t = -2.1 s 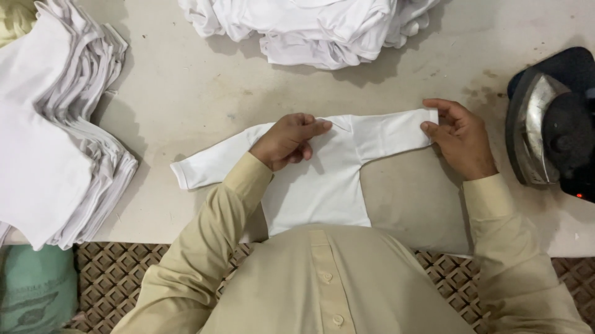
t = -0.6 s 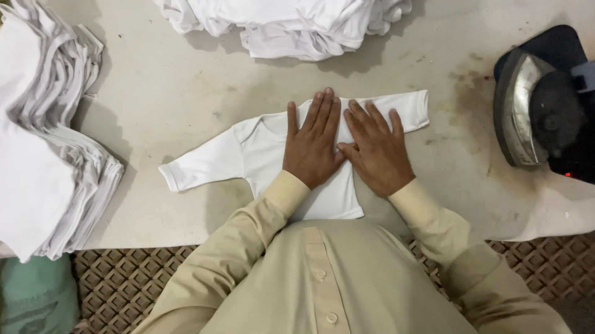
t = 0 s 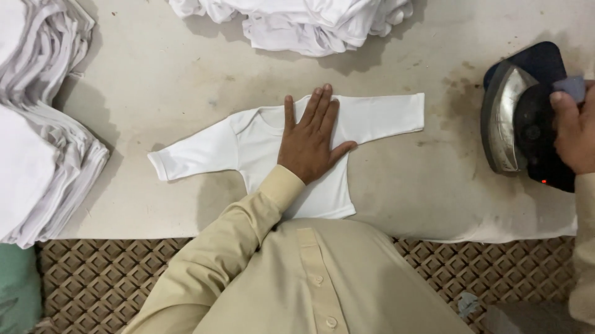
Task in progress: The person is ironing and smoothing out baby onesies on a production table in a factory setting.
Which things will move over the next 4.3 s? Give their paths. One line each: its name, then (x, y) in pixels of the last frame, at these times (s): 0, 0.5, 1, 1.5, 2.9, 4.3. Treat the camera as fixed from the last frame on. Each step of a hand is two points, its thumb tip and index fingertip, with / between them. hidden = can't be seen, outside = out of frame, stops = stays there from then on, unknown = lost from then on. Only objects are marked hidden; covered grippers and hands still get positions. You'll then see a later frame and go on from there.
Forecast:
white long-sleeved baby shirt: (293, 156) (293, 156) (283, 171) (281, 181) (279, 175) (221, 182)
steam iron with hose: (535, 125) (359, 128) (278, 123) (199, 158) (290, 241) (524, 127)
left hand: (354, 143)/(333, 98) (284, 130)/(260, 91) (165, 167)/(157, 155) (152, 182)/(141, 164) (155, 173)/(124, 166) outside/(3, 218)
right hand: (553, 94)/(563, 92) (359, 138)/(361, 107) (288, 128)/(290, 97) (205, 168)/(198, 143) (298, 247)/(296, 220) (332, 124)/(328, 106)

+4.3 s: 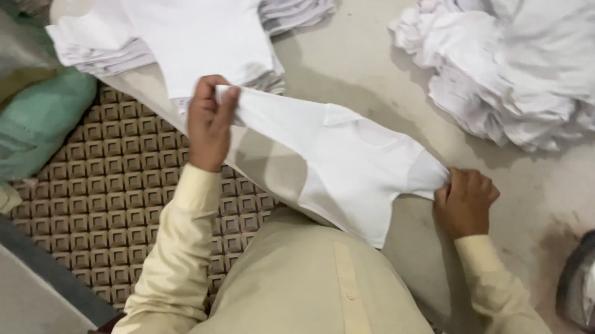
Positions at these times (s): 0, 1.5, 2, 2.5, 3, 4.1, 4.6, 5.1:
white long-sleeved baby shirt: (353, 172) (190, 17) stops
white long-sleeved baby shirt: hidden (555, 71) outside (461, 124) (361, 166) (405, 230) (512, 156) (422, 201)
left hand: (232, 89)/(229, 91) (212, 108)/(202, 91) (355, 179)/(359, 164) (466, 136)/(458, 135) (320, 191)/(315, 186) (348, 168)/(348, 185) (407, 163)/(423, 155) (386, 161)/(387, 155)
right hand: (445, 189)/(450, 173) (551, 112)/(550, 102) (573, 93)/(594, 101) (481, 170)/(484, 174) (372, 211)/(381, 194) (491, 271)/(470, 281) (548, 243)/(530, 222) (485, 209)/(478, 190)

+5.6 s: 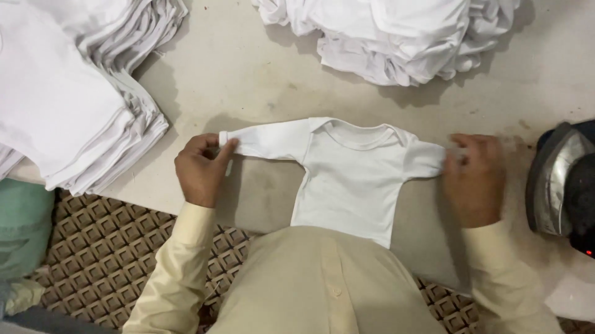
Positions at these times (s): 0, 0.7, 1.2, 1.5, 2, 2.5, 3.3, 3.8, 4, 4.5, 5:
steam iron with hose: (565, 186) (565, 186) (565, 186) (565, 186) (565, 186) (565, 186) (565, 186) (565, 186) (565, 186) (565, 186) (579, 194)
left hand: (234, 140)/(223, 143) (230, 138)/(231, 130) (220, 156)/(199, 135) (302, 154)/(292, 120) (316, 254)/(333, 235) (372, 143)/(380, 133) (378, 132)/(370, 124) (386, 133)/(391, 124) (416, 175)/(407, 129) (413, 178)/(405, 131) (411, 179)/(403, 130)
right hand: (446, 153)/(449, 140) (328, 127)/(331, 123) (330, 148)/(318, 138) (294, 236)/(298, 224) (360, 246)/(373, 250) (480, 168)/(507, 144) (485, 165)/(493, 146) (487, 162)/(489, 148) (482, 164)/(488, 146) (448, 164)/(485, 140) outside

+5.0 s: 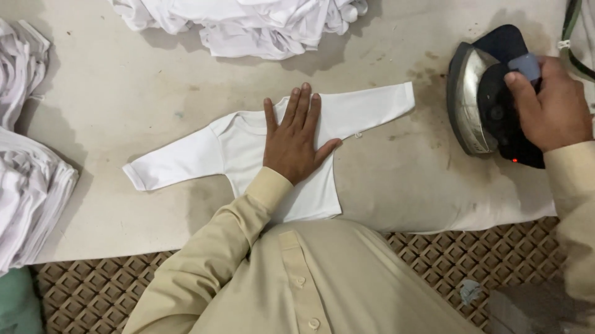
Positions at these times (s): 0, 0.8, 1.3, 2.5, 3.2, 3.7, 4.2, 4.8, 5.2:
steam iron with hose: (502, 104) (314, 111) (314, 105) (175, 162) (258, 161) (288, 211) (346, 185) (461, 108) (499, 97)
left hand: (340, 141)/(316, 96) (337, 208)/(339, 212) (253, 204)/(251, 191) (91, 191)/(88, 185) (134, 187)/(105, 179) (134, 186)/(106, 179) (132, 189)/(103, 181) (132, 188)/(103, 183) (136, 174)/(108, 170)
right hand: (512, 77)/(531, 62) (279, 93)/(298, 78) (280, 85)/(297, 70) (111, 186)/(126, 158) (206, 168)/(226, 146) (264, 250)/(267, 221) (331, 197)/(339, 172) (466, 123)/(488, 105) (501, 113)/(531, 107)

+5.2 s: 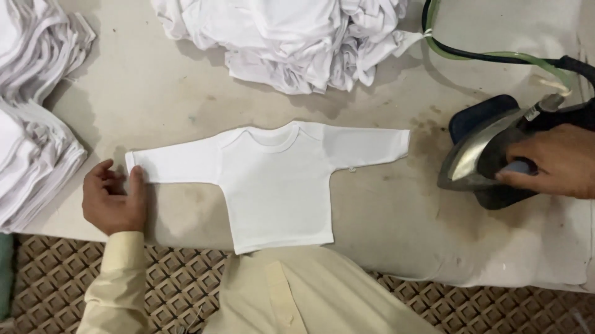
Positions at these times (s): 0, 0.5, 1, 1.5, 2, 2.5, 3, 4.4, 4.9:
white long-sleeved baby shirt: (276, 187) (276, 187) (276, 187) (276, 187) (286, 175) (54, 198) outside outside outside
steam iron with hose: (497, 156) (480, 158) (480, 158) (502, 153) (501, 158) stops
left hand: (143, 165)/(117, 157) (410, 41)/(403, 27) (395, 39)/(396, 30) (250, 151)/(243, 139) (146, 152)/(135, 156) outside outside (148, 183)/(142, 176) (166, 208)/(171, 199)
right hand: (496, 172)/(525, 171) (427, 37)/(438, 34) (435, 33)/(441, 35) (494, 149)/(508, 173) (448, 115)/(455, 103) (236, 84)/(233, 74) (6, 38)/outside outside (271, 7)/(274, 10)

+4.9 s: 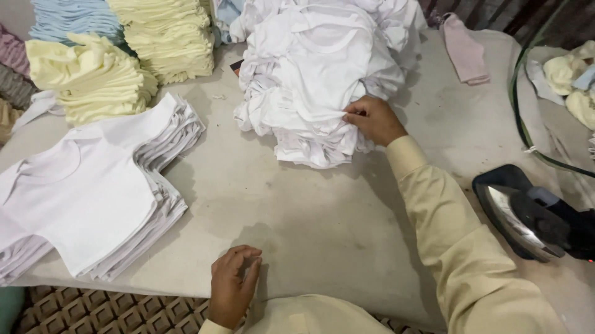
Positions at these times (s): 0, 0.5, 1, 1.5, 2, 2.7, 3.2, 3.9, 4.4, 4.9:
white long-sleeved baby shirt: (325, 70) (352, 249) (320, 245) (338, 300) (334, 195) (329, 238) (322, 237) (322, 235) (320, 235) (319, 231)
left hand: (257, 261)/(260, 254) (328, 250)/(336, 244) (257, 249)/(255, 240) (266, 258)/(280, 260) (280, 247)/(286, 234) (273, 177)/(272, 173) (239, 197)/(233, 203) (265, 201)/(259, 200) (254, 207)/(242, 208) (232, 212)/(217, 202)
right hand: (344, 117)/(345, 119) (369, 225)/(358, 221) (390, 254)/(379, 231) (417, 268)/(406, 282) (399, 246)/(389, 234) (360, 195)/(354, 190) (308, 200)/(305, 192) (301, 193)/(301, 183) (304, 205)/(297, 200) (314, 202)/(305, 195)

